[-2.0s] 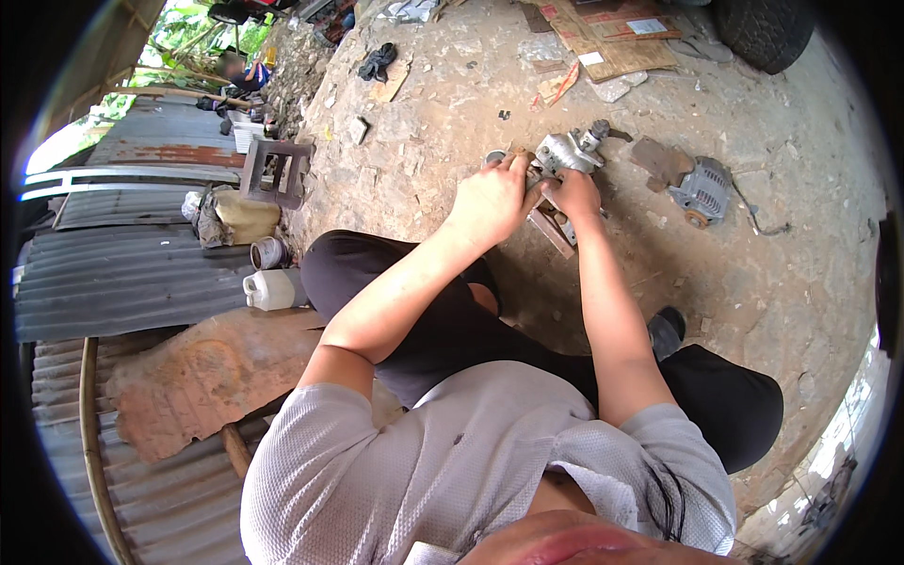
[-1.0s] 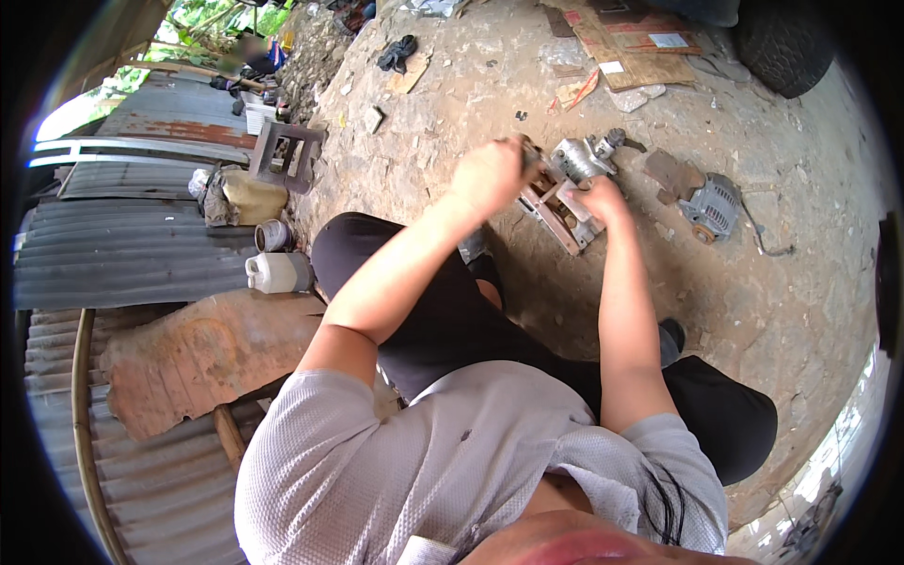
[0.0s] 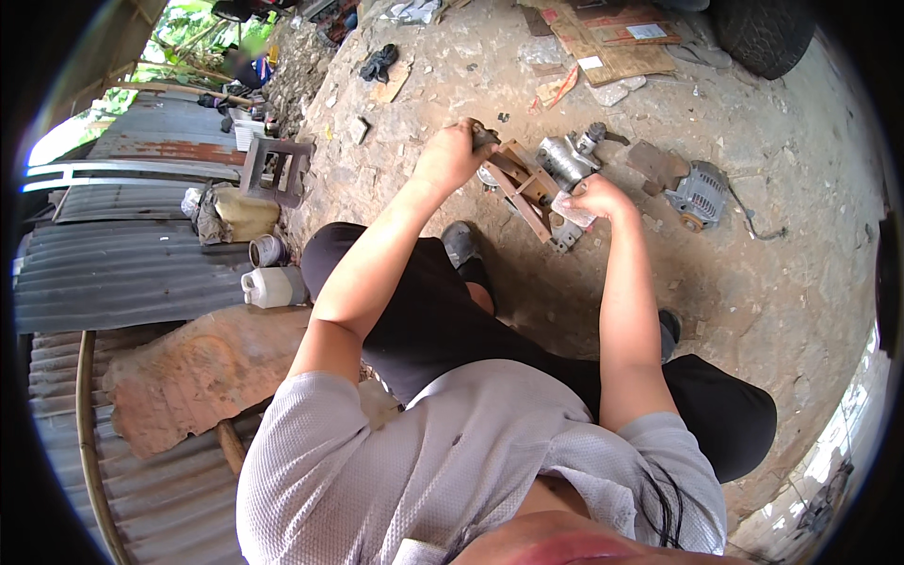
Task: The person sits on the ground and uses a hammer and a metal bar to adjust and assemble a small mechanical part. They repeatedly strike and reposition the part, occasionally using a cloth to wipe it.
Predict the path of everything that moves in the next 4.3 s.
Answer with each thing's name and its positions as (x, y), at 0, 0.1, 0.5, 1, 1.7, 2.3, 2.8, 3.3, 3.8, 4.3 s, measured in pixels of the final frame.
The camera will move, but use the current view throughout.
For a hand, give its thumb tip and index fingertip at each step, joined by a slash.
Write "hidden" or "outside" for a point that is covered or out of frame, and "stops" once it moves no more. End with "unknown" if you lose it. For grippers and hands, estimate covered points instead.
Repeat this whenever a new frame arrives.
rusty metal pedal with bracket: (520, 181) (534, 194) (516, 182) (534, 191) (522, 181) (528, 197) (542, 207) (538, 208) (527, 184) (524, 185)
small piece of sandpaper: (571, 209) (566, 203) (564, 206) (567, 205) (556, 195) (549, 190) (549, 191) (556, 192) (564, 193) (556, 192)
left hand: (496, 147)/(469, 138) (523, 173)/(496, 159) (498, 151)/(472, 138) (522, 163)/(495, 150) (508, 148)/(479, 138) (526, 164)/(494, 151) (543, 180)/(513, 161) (545, 173)/(514, 156) (522, 149)/(490, 140) (515, 151)/(483, 141)
right hand: (563, 206)/(572, 203) (566, 197)/(579, 188) (558, 200)/(568, 197) (562, 200)/(575, 197) (556, 195)/(565, 195) (551, 192)/(559, 187) (551, 188)/(562, 182) (556, 188)/(565, 184) (565, 190)/(570, 188) (556, 192)/(563, 189)

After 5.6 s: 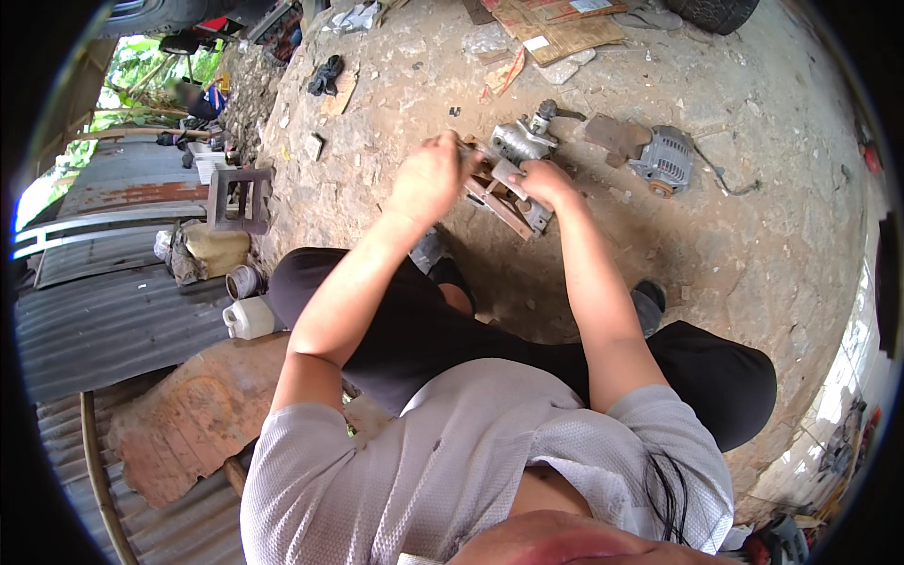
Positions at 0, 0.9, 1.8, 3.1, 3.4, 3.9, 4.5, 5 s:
rusty metal pedal with bracket: (487, 186) (506, 200) (501, 199) (464, 171) stops
small piece of sandpaper: (508, 177) (510, 170) (516, 177) (620, 123) (610, 130) (587, 143) (524, 181) (513, 166)
left hand: (480, 155)/(450, 149) (507, 168)/(476, 158) (502, 162)/(471, 150) (404, 139)/(379, 147) (398, 137)/(372, 146) (399, 137)/(375, 149) (405, 138)/(379, 148) (411, 138)/(384, 146)
right hand: (512, 177)/(523, 173) (509, 172)/(520, 166) (513, 173)/(527, 164) (620, 122)/(614, 132) (612, 126)/(605, 138) (587, 138)/(585, 153) (522, 178)/(535, 188) (516, 162)/(516, 172)

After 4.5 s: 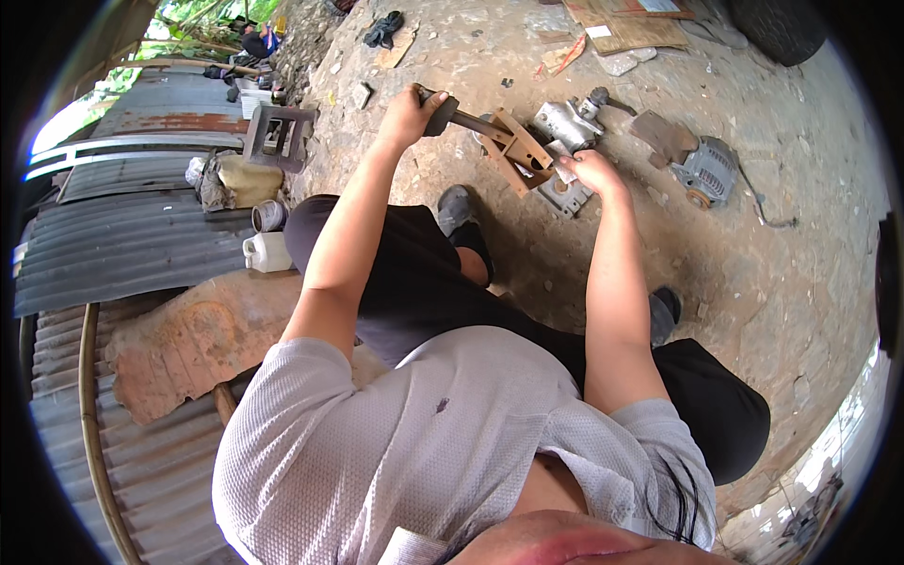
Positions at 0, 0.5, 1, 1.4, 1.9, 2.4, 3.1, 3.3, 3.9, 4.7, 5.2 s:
rusty metal pedal with bracket: (501, 140) (503, 140) (509, 140) (509, 137) (509, 146) (514, 143) (508, 151) (503, 148) (514, 157) (515, 151) (522, 151)
small piece of sandpaper: (562, 161) (553, 144) (565, 150) (573, 146) (578, 145) (571, 143) (544, 149) (555, 157) (546, 153) (545, 150) (552, 148)
left hand: (449, 96)/(422, 103) (455, 97)/(427, 101) (459, 92)/(431, 97) (470, 91)/(440, 94) (480, 103)/(450, 101) (481, 102)/(452, 100) (496, 107)/(468, 101) (490, 105)/(459, 104) (506, 117)/(470, 106) stops
right hand: (561, 157)/(573, 170) (557, 140)/(555, 150) (562, 154)/(569, 161) (567, 149)/(574, 151) (577, 143)/(577, 149) (569, 140)/(575, 147) (546, 156)/(565, 145) (554, 158)/(569, 154) (547, 156)/(566, 151) (548, 155)/(560, 148) (550, 152)/(564, 143)

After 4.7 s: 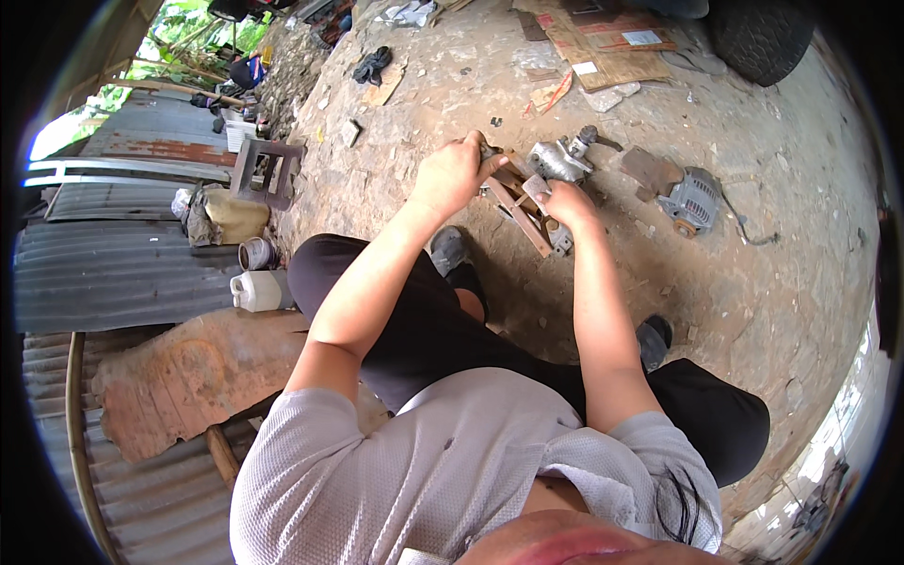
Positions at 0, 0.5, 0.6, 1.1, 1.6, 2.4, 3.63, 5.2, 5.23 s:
rusty metal pedal with bracket: (514, 195) (520, 195) (507, 187) (512, 193) (526, 208) (528, 214) (536, 213) (522, 208) (523, 207)
small piece of sandpaper: (537, 191) (543, 189) (542, 194) (543, 199) (540, 194) (539, 193) (542, 191) (582, 149) (584, 147)
left hand: (506, 162)/(471, 152) (509, 157)/(475, 147) (493, 146)/(461, 140) (498, 156)/(467, 149) (520, 176)/(490, 159) (523, 178)/(492, 162) (522, 189)/(504, 163) (570, 243)/(577, 219) (572, 243)/(579, 218)
right hand: (540, 196)/(551, 188) (542, 193)/(555, 183) (545, 192)/(555, 187) (541, 200)/(553, 197) (542, 192)/(555, 188) (538, 189)/(553, 185) (547, 182)/(559, 179) (571, 151)/(589, 152) (571, 150)/(587, 151)

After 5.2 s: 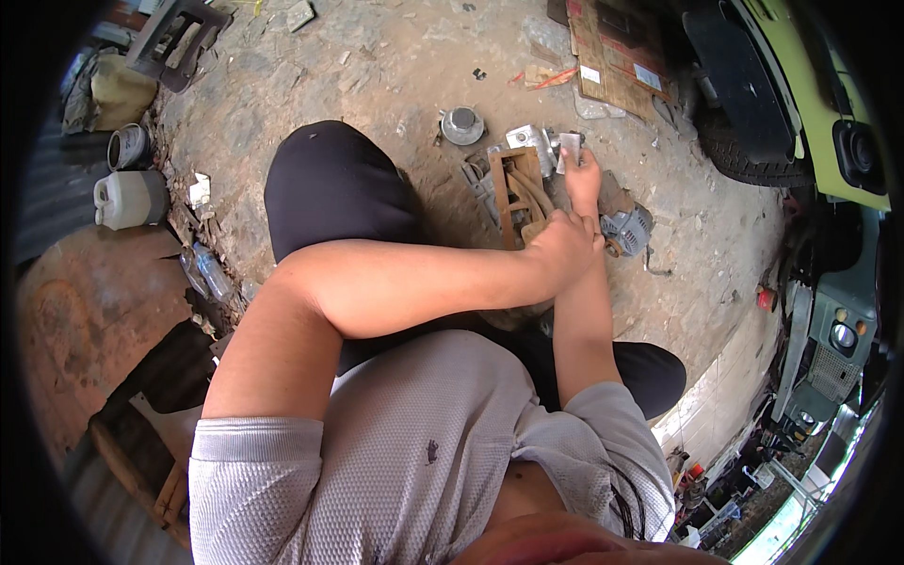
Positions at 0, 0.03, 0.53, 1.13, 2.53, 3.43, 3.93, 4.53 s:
small piece of sandpaper: (568, 150) (571, 150) (564, 177) (570, 153) (562, 159) (562, 151) (543, 159) (568, 159)
left hand: (563, 251)/(578, 234) (564, 252)/(580, 234) (584, 228)/(604, 198) (569, 251)/(600, 213) (568, 256)/(598, 219) (566, 256)/(601, 221) (565, 255)/(599, 221) (584, 234)/(597, 207)
right hand: (559, 148)/(570, 155) (561, 148)/(570, 154) (546, 170)/(552, 163) (562, 153)/(576, 153) (553, 153)/(563, 148) (551, 150)/(568, 162) (549, 154)/(561, 159) (577, 152)/(572, 159)

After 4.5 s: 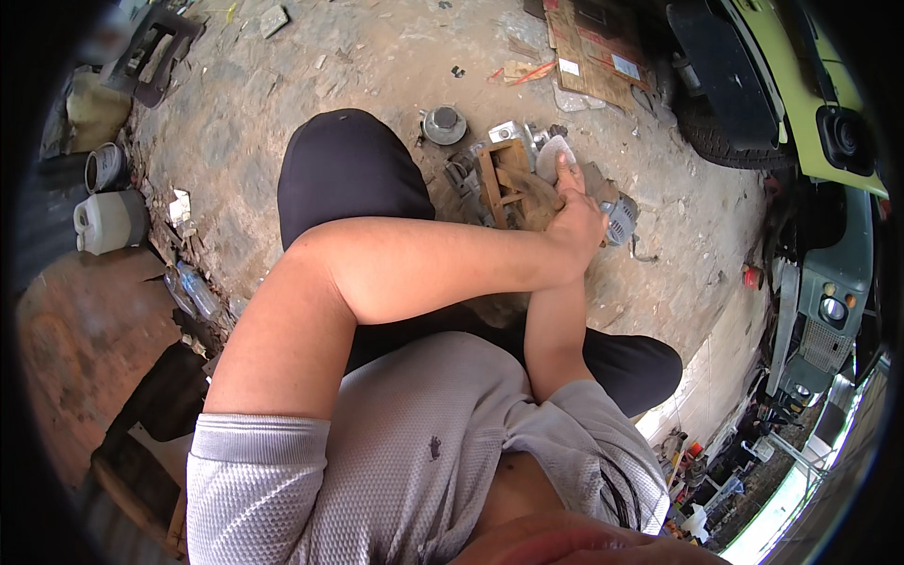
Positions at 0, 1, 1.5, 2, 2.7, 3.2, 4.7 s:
rusty metal pedal with bracket: (518, 186) (557, 226) (521, 187) (539, 193) (546, 196) (552, 215) (552, 201)
small piece of sandpaper: (554, 158) (554, 146) (554, 138) (468, 144) (489, 168) (478, 144) (481, 179)
left hand: (575, 233)/(587, 205) (566, 221)/(594, 183) (497, 152)/(526, 110) (493, 183)/(526, 144) (503, 217)/(544, 187) (504, 217)/(547, 189) (515, 190)/(545, 158)
right hand: (563, 150)/(557, 157) (558, 184)/(561, 164) (558, 147)/(572, 125) (461, 159)/(476, 134) (495, 181)/(492, 159) (483, 171)/(482, 151) (493, 166)/(484, 149)

